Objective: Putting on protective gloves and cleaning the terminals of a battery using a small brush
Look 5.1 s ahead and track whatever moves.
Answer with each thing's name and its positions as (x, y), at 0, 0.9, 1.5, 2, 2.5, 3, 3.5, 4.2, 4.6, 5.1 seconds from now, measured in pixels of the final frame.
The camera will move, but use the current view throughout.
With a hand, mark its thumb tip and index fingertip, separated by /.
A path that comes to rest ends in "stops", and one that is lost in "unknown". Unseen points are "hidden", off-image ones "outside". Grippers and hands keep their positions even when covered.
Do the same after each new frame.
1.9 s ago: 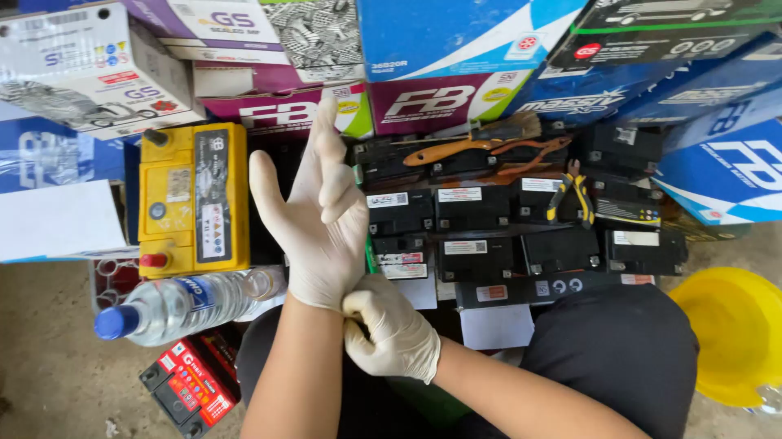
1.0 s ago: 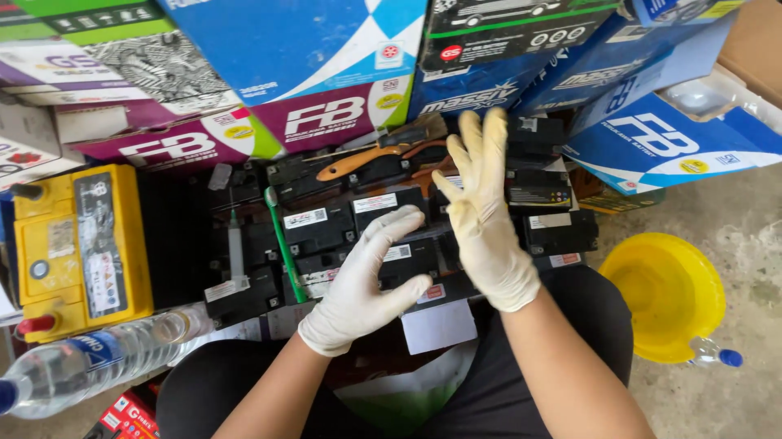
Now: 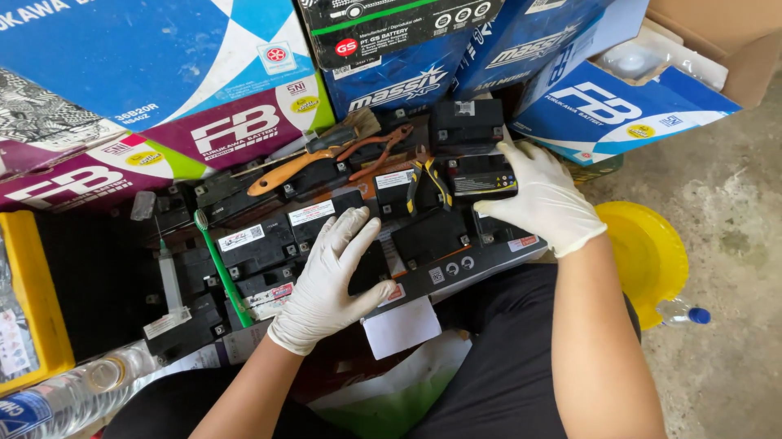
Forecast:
small black battery with white label: (501, 222) (503, 219) (526, 223) (301, 237) (274, 228) (270, 232) stops
green toothbrush: (222, 268) (222, 268) (222, 268) (222, 268) (222, 268) (222, 268) (222, 268) (220, 267) (217, 245) (248, 250)
left hand: (392, 290)/(378, 223) (387, 276)/(367, 216) (391, 294)/(366, 228) (341, 271)/(295, 211) (320, 265)/(279, 202) (299, 278)/(248, 193) (245, 260)/(193, 225) (228, 272)/(174, 229) (220, 261)/(186, 225) (241, 266)/(236, 216)
right hand: (472, 203)/(499, 144) (470, 222)/(532, 170) (497, 220)/(598, 140) (281, 269)/(323, 131) (255, 246)/(302, 138) (285, 178)/(336, 125) (316, 166)/(321, 154) (300, 191)/(297, 174) (284, 223)/(264, 208) (240, 264)/(230, 238)

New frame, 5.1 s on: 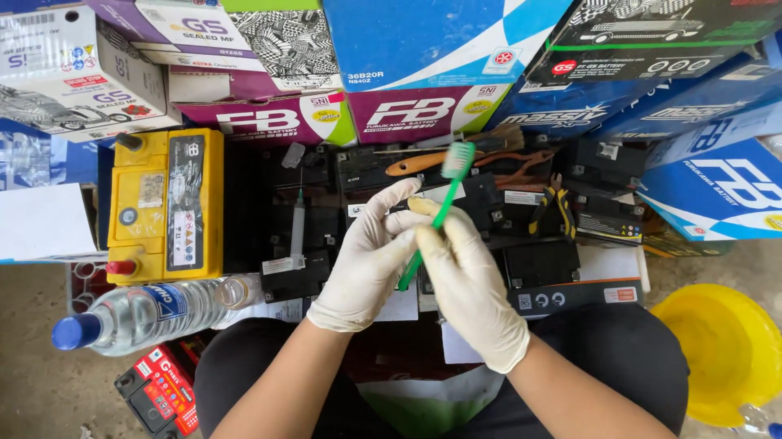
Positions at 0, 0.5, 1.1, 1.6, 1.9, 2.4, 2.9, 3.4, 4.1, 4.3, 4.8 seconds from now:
green toothbrush: (436, 221) (474, 199) (465, 229) (474, 242) (465, 241) (465, 233) (461, 224) (448, 243) (461, 224) (470, 226) (522, 195)
left hand: (417, 233)/(413, 189) (398, 209)/(395, 187) (424, 217)/(421, 185) (419, 217)/(422, 189) (420, 218)/(424, 188) (423, 240)/(426, 184) (429, 260)/(419, 179) (432, 253)/(425, 187) (432, 254)/(423, 190) stops
right hand: (422, 231)/(410, 206) (487, 214)/(478, 178) (476, 243)/(462, 221) (485, 271)/(480, 238) (475, 266)/(472, 235) (473, 254)/(470, 220) (473, 244)/(469, 217) (462, 263)/(453, 232) (475, 246)/(469, 215) (479, 248)/(471, 216) (537, 203)/(514, 195)

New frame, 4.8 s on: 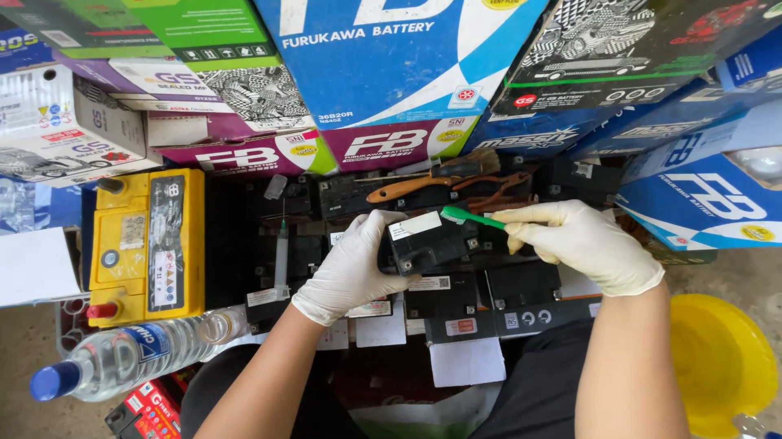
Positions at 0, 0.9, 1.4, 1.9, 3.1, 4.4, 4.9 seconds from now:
green toothbrush: (495, 224) (488, 232) (495, 244) (501, 225) (490, 234) (501, 229) (469, 232)
left hand: (415, 283)/(403, 222) (425, 283)/(406, 220) (423, 283)/(406, 220) (418, 275)/(410, 217) (409, 240)/(417, 216) stops
right hand: (512, 230)/(491, 222) (506, 238)/(485, 221) (524, 247)/(493, 244) (518, 231)/(498, 218) (505, 237)/(495, 241) (524, 233)/(508, 231) (484, 238)/(477, 237)

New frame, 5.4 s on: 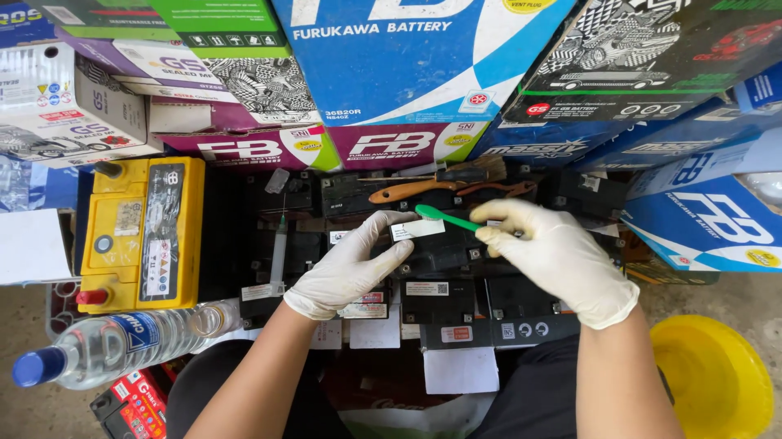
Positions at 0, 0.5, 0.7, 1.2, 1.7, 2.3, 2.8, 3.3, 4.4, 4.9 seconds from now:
green toothbrush: (468, 226) (443, 245) (433, 254) (474, 276) (458, 285) (435, 301) (435, 306) (433, 309) (406, 305) (413, 316)
left hand: (409, 245)/(417, 220) (395, 248)/(414, 215) stops
right hand: (483, 234)/(473, 217) (464, 252)/(444, 230) (451, 265)/(430, 242) (494, 290)/(477, 269) (476, 306)/(459, 274) (441, 341)/(440, 300) (443, 349)/(441, 307) (436, 337)/(428, 308) (412, 332)/(412, 303) (419, 346)/(420, 314)

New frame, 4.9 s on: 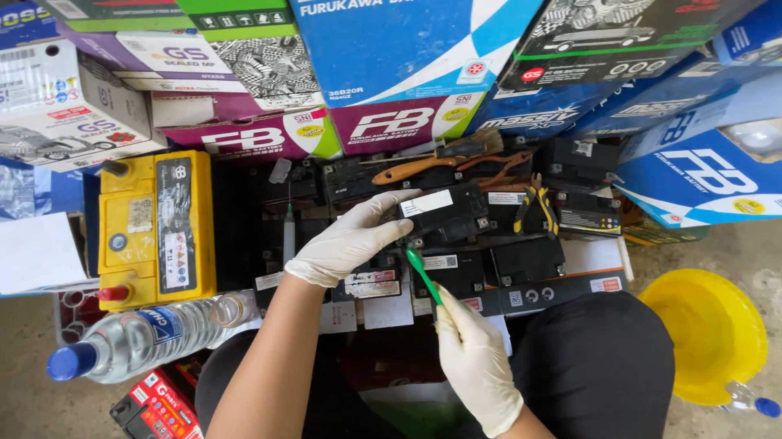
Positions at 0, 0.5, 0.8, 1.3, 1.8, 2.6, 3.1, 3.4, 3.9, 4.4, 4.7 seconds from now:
green toothbrush: (431, 289) (458, 292) (449, 271) (442, 266) (435, 284) (427, 271) (459, 261) (466, 272) (472, 266) (483, 256) (475, 256)
right hand: (439, 316)/(437, 286) (467, 317)/(455, 290) (455, 296)/(449, 265) (447, 292)/(446, 260) (440, 305)/(439, 277) (444, 292)/(430, 264) (469, 278)/(459, 248) (478, 290)/(471, 262) (480, 292)/(478, 259) (491, 276)/(489, 247) (480, 278)/(479, 247)

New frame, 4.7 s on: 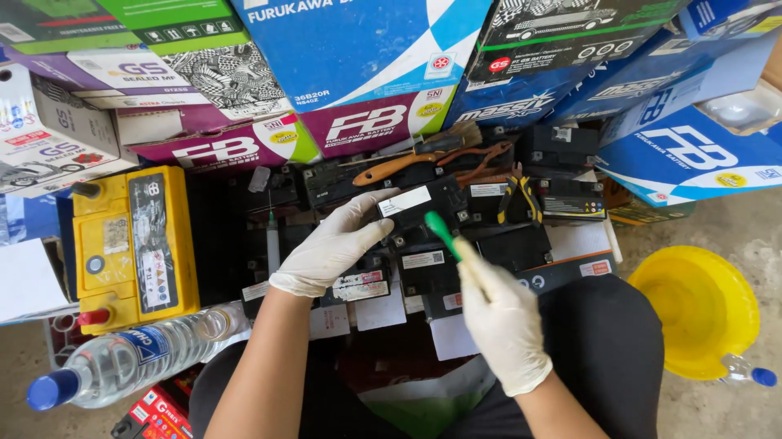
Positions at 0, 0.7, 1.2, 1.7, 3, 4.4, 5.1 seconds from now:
green toothbrush: (457, 252) (487, 200) (478, 214) (450, 228) (479, 198) (480, 195) (473, 208)
right hand: (464, 274)/(460, 243) (506, 209)/(488, 191) (492, 223)/(473, 202) (461, 243)/(447, 220) (494, 197)/(477, 192) (494, 192)/(479, 195) (488, 208)/(471, 204)

